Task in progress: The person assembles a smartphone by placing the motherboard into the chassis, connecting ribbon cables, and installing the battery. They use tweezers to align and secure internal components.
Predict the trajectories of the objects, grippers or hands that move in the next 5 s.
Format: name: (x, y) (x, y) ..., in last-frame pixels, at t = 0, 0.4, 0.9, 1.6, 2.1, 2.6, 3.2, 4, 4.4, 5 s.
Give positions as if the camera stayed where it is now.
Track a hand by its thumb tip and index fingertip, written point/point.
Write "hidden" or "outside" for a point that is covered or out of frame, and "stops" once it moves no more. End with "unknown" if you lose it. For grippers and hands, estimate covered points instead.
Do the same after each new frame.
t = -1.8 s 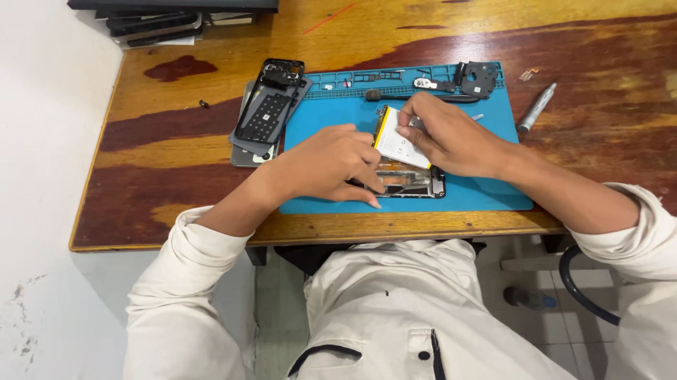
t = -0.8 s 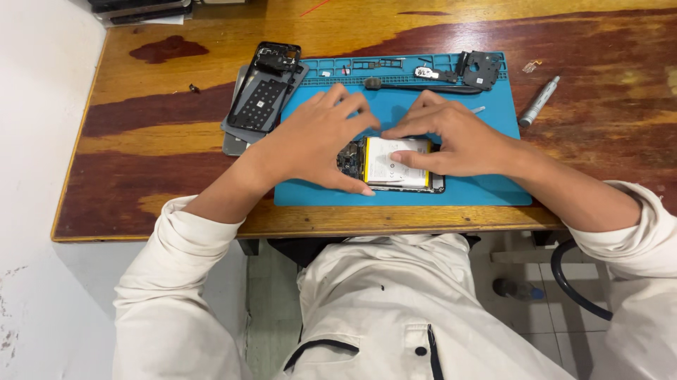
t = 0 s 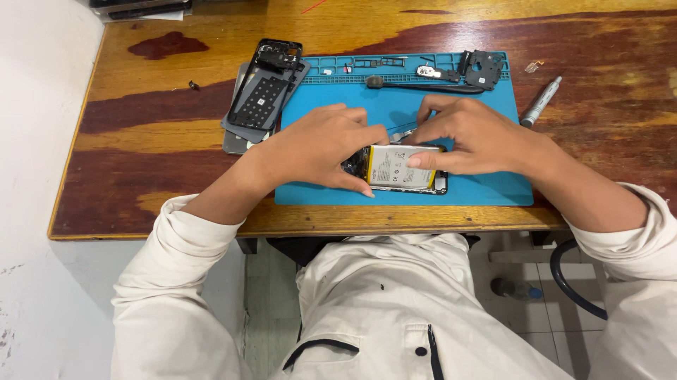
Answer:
left hand: (369, 197)/(380, 148) (370, 198)/(382, 146) (370, 198)/(383, 151) (371, 201)/(388, 140) (372, 185)/(386, 155) (366, 201)/(373, 144) (363, 206)/(375, 156) (382, 195)/(374, 151) (367, 196)/(368, 150) (355, 201)/(360, 153)
right hand: (411, 170)/(406, 148) (422, 160)/(414, 149) (424, 163)/(414, 144) (415, 167)/(408, 140) (430, 204)/(408, 146) (427, 207)/(408, 148) (429, 204)/(414, 151) (428, 195)/(397, 146) (419, 197)/(395, 143) (419, 196)/(401, 142)

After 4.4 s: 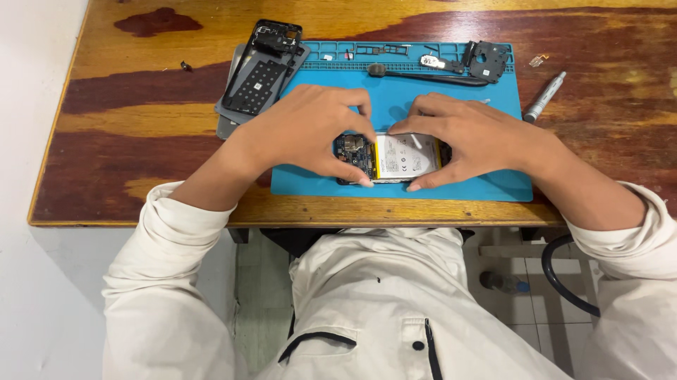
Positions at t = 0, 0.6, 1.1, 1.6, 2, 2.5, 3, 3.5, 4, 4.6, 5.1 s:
left hand: (365, 187)/(368, 140) (352, 192)/(359, 143) (352, 196)/(360, 143) (353, 201)/(358, 147) (350, 210)/(358, 151) (355, 200)/(358, 146) (362, 196)/(359, 145) (368, 206)/(374, 158) (358, 175)/(350, 130) (359, 180)/(358, 140) (359, 180)/(361, 138)
right hand: (417, 190)/(394, 134) (417, 189)/(400, 133) (417, 189)/(399, 135) (417, 188)/(398, 133) (419, 187)/(398, 133) (419, 187)/(398, 134) (427, 187)/(408, 144) (443, 165)/(439, 146) (410, 136)/(403, 121) (398, 138)/(396, 130) (407, 136)/(404, 129)

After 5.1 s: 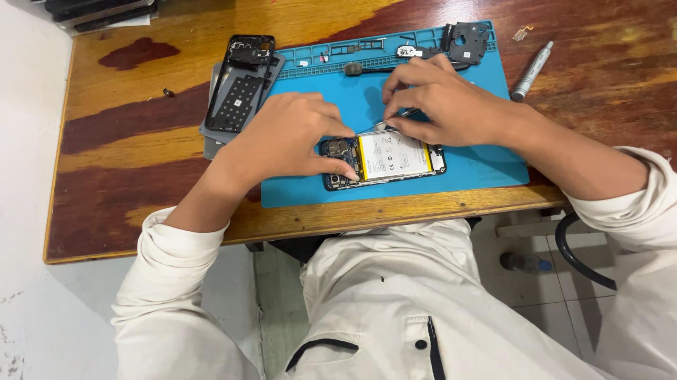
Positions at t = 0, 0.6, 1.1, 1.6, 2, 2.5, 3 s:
left hand: (350, 182)/(348, 138) (354, 191)/(350, 137) (367, 197)/(363, 133) (368, 191)/(375, 131) (370, 190)/(375, 131) (369, 191)/(376, 131) (370, 193)/(386, 130)
right hand: (395, 130)/(391, 123) (403, 135)/(395, 127) (409, 138)/(402, 128) (415, 138)/(409, 128) (407, 136)/(404, 123) (412, 129)/(417, 110) (420, 125)/(421, 100)

